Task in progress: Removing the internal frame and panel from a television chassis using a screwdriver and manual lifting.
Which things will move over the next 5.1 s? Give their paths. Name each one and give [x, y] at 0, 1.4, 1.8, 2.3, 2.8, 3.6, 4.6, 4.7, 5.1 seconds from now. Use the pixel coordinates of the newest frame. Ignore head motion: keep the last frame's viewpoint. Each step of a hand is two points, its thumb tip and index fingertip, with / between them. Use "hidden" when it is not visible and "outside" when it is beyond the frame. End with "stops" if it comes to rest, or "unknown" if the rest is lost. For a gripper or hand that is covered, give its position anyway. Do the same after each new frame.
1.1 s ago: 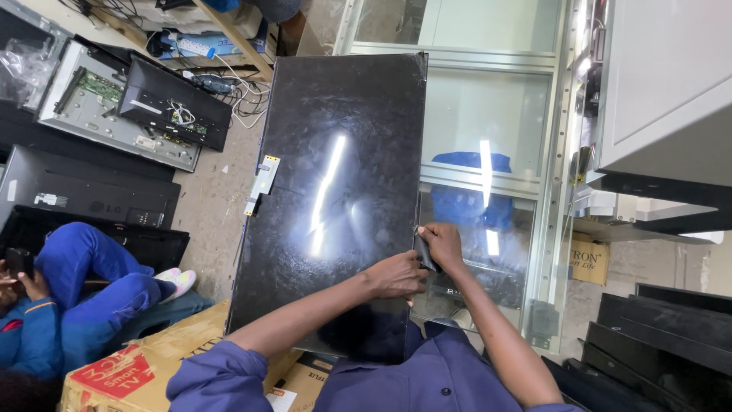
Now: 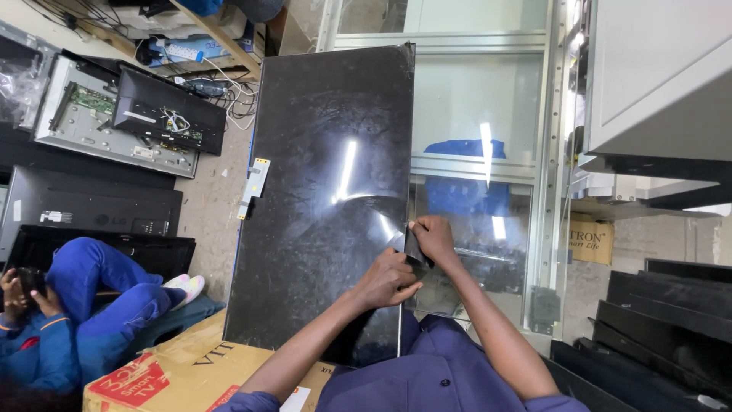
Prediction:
large black LCD panel: [326, 200] [342, 192] [343, 191] [343, 191] [349, 193] [356, 194] [351, 195] stops
small dark plastic film piece: [414, 246] [414, 271] [404, 253] [404, 252] [404, 252] [399, 257] [407, 255] [408, 257] [410, 249]
right hand: [414, 220]/[418, 236] [408, 248]/[413, 259] [404, 228]/[402, 235] [406, 223]/[407, 235] [407, 228]/[413, 241] [409, 230]/[409, 244] [415, 226]/[418, 243] stops

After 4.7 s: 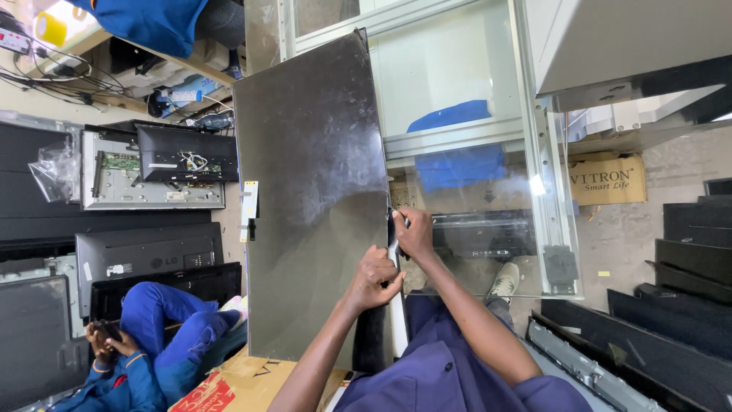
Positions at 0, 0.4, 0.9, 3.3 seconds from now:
large black LCD panel: [316, 199] [313, 200] [312, 203] [294, 222]
small dark plastic film piece: [395, 243] [393, 235] [397, 226] [426, 127]
left hand: [404, 270]/[385, 286] [403, 271]/[385, 287] [404, 275]/[387, 291] [402, 289]/[379, 313]
right hand: [396, 209]/[401, 226] [400, 210]/[405, 228] [400, 201]/[402, 219] [443, 128]/[454, 114]

